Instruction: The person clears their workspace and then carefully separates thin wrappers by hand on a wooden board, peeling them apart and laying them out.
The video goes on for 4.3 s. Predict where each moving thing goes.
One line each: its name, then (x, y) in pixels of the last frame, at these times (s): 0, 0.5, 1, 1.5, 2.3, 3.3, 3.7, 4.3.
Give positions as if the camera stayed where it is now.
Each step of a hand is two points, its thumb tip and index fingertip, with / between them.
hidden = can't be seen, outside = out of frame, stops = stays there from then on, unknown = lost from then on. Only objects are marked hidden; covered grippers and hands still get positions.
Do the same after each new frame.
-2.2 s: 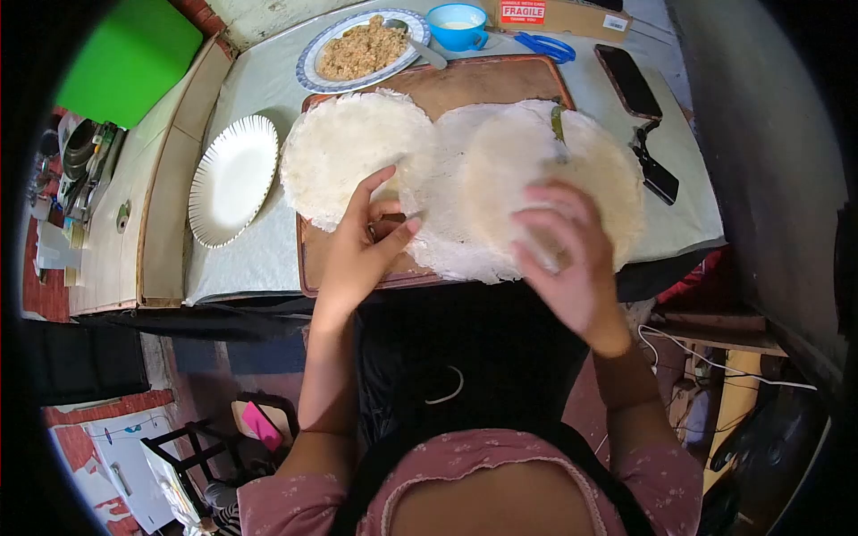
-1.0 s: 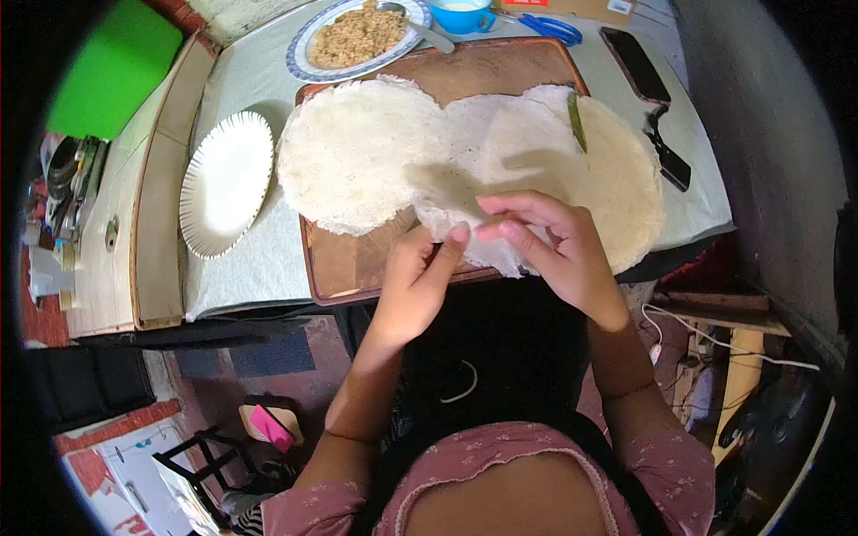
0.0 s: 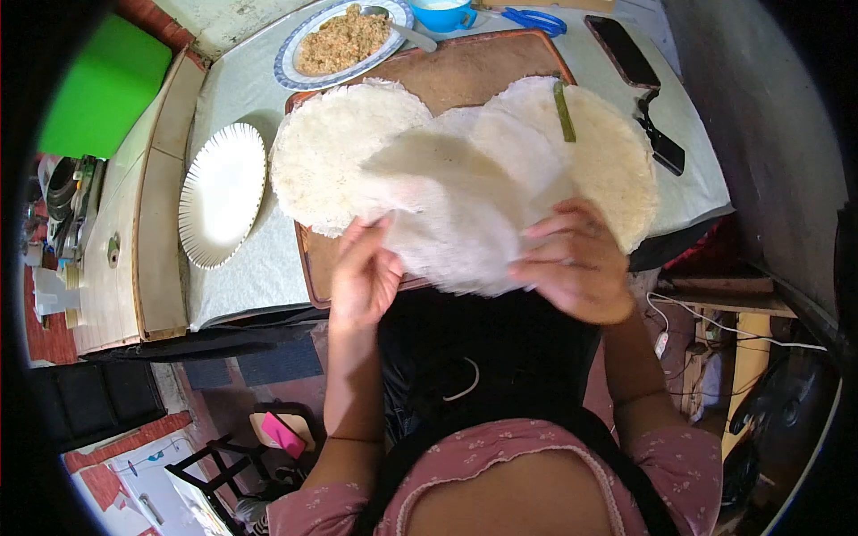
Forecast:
thin round white wrapper: (449, 201) (401, 210) (403, 211) (409, 165) (386, 126) (353, 150) stops
thin round white wrapper: (579, 161) (579, 161) (579, 161) (579, 161) (579, 161) (579, 161) (558, 170) (560, 171)
stack of stuck-together wrappers: (579, 166) (579, 166) (579, 166) (579, 166) (579, 166) (579, 166) (558, 174) (560, 174)
left hand: (378, 220)/(387, 190) (321, 235)/(297, 217) (438, 286)/(458, 258) (261, 134)/(262, 141) (187, 146)/(190, 133) (306, 230)/(315, 211) (296, 233)/(302, 206) (531, 237)/(541, 187)
right hand: (526, 274)/(516, 266) (503, 238)/(496, 212) (502, 256)/(503, 180) (514, 150)/(497, 134) (576, 129)/(593, 106) (444, 175)/(427, 154) (589, 230)/(581, 198) (562, 89)/(555, 77)

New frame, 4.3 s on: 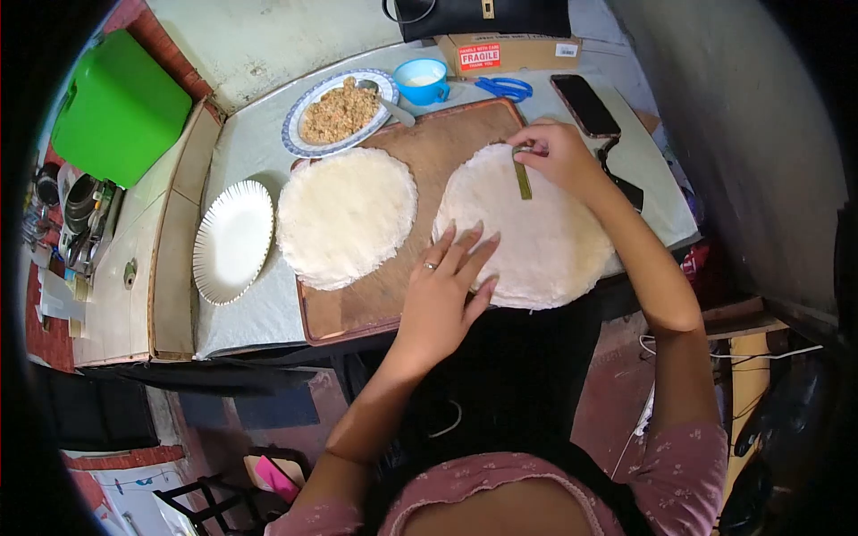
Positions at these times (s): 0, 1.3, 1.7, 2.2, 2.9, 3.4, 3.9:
green leaf strip: (521, 176) (519, 174) (517, 172) (516, 173) (513, 174) (507, 200) (507, 200)
left hand: (491, 284)/(496, 240) (490, 286)/(495, 239) (488, 285)/(493, 239) (489, 286)/(492, 239) (490, 285)/(491, 238) (477, 289)/(470, 254) (494, 317)/(508, 306)
right hand: (520, 152)/(514, 141) (527, 147)/(526, 142) (537, 204)/(537, 197) (547, 204)/(545, 199) (537, 185)/(540, 177) (568, 250)/(564, 235) (527, 316)/(521, 299)

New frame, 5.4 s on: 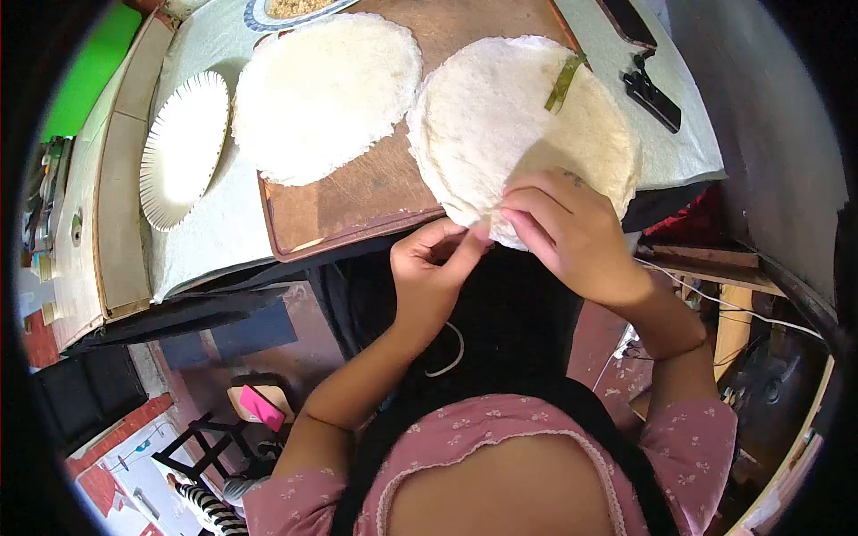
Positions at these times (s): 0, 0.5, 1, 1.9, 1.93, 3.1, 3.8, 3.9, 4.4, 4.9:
left hand: (482, 229)/(485, 227) (485, 232)/(486, 219) (483, 237)/(485, 226) (478, 237)/(463, 259) (477, 238)/(459, 260) (448, 236)/(459, 203) (446, 230)/(451, 194) (445, 224)/(445, 184) (445, 200)/(428, 150) (447, 204)/(436, 153)
right hand: (517, 218)/(511, 205) (510, 222)/(503, 206) (502, 218)/(503, 205) (504, 212)/(502, 190) (500, 212)/(497, 188) (493, 182)/(486, 157) (481, 174)/(473, 148) (488, 169)/(475, 143) (476, 156)/(472, 130) (475, 144)/(470, 133)

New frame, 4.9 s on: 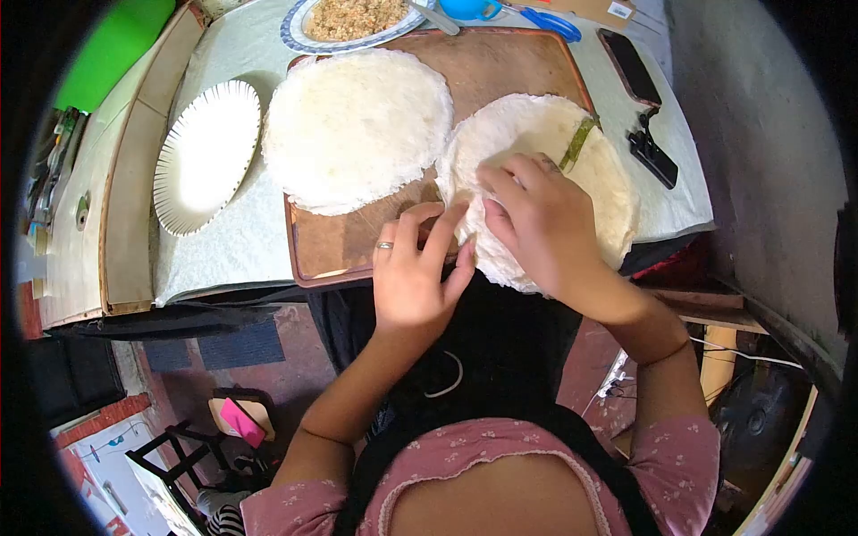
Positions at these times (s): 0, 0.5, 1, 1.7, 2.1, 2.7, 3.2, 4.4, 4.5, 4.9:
thin round white wrapper: (539, 185) (538, 183) (543, 181) (539, 182) (548, 184) (554, 189) (589, 182) (532, 202) (531, 204) (518, 200)
green leaf strip: (576, 145) (576, 145) (576, 145) (576, 145) (576, 145) (576, 145) (576, 145) (576, 145) (576, 145) (526, 140)
left hand: (468, 249)/(463, 203) (464, 250)/(482, 199) (477, 246)/(467, 184) (472, 240)/(477, 184) (488, 209)/(477, 164) (500, 200)/(478, 148) (504, 195)/(479, 135) (494, 184)/(512, 170) (509, 191)/(517, 170) (516, 184)/(520, 168)
right hand: (498, 197)/(495, 187) (503, 192)/(499, 176) (497, 200)/(496, 183) (516, 170)/(516, 160) (524, 163)/(527, 152) (512, 180)/(526, 164) (639, 149)/(642, 169) (592, 171)/(587, 146) (556, 189)/(555, 159) (538, 196)/(548, 165)

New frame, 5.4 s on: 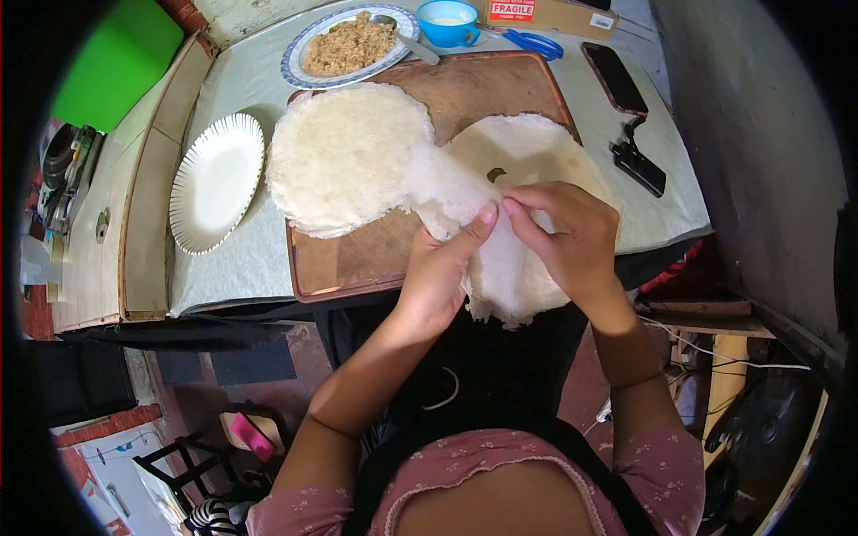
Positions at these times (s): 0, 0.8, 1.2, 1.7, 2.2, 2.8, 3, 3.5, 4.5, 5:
thin round white wrapper: (485, 228) (464, 245) (465, 256) (461, 263) (469, 257) (479, 259) (476, 253) (477, 257) (480, 266) (479, 258)
green leaf strip: (496, 176) (502, 174) (524, 158) (502, 83) stops
left hand: (489, 209)/(491, 190) (449, 251)/(445, 228) (449, 263)/(445, 241) (439, 265)/(434, 246) (433, 269)/(419, 221) (453, 275)/(444, 231) stops
right hand: (510, 211)/(516, 196) (518, 147)/(516, 150) (545, 125)/(536, 129) (541, 117)/(532, 98) (493, 185)/(495, 177) (482, 260)/(475, 247) (479, 275)/(474, 259) (483, 242)/(478, 229) (474, 267)/(470, 250) (473, 268)/(475, 250)

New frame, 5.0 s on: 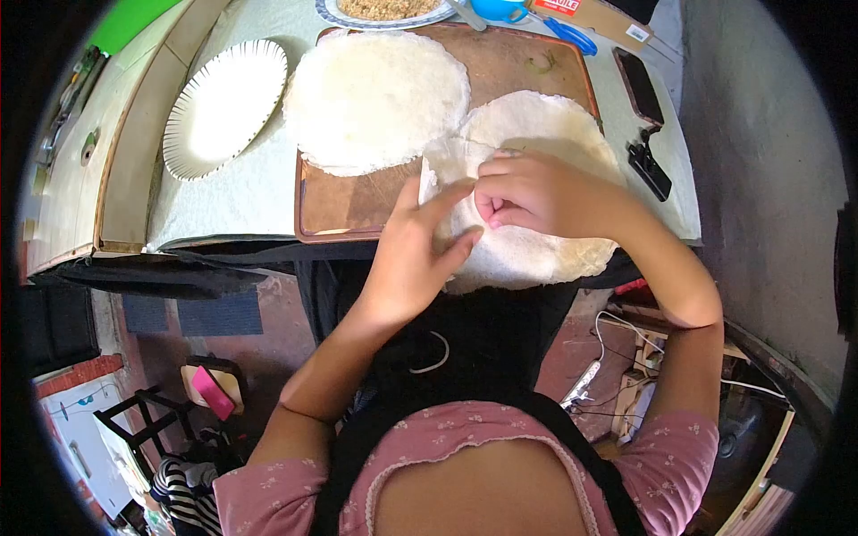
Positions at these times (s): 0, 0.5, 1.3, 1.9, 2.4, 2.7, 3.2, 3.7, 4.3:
thin round white wrapper: (499, 222) (496, 221) (486, 217) (383, 103) stops
left hand: (473, 235)/(469, 186) (473, 236)/(469, 187) (450, 230)/(468, 188) (321, 86)/(344, 63) (352, 155)/(356, 132) (491, 273)/(493, 277) (498, 256)/(502, 258) (498, 259)/(503, 257) (495, 263)/(501, 255)
right hand: (496, 229)/(502, 212) (500, 202)/(506, 191) (541, 116)/(528, 60) (429, 61)/(427, 41) (509, 158)/(517, 147) (523, 280)/(536, 251) (527, 266)/(524, 241) (530, 263)/(526, 247) (517, 255)/(518, 245)

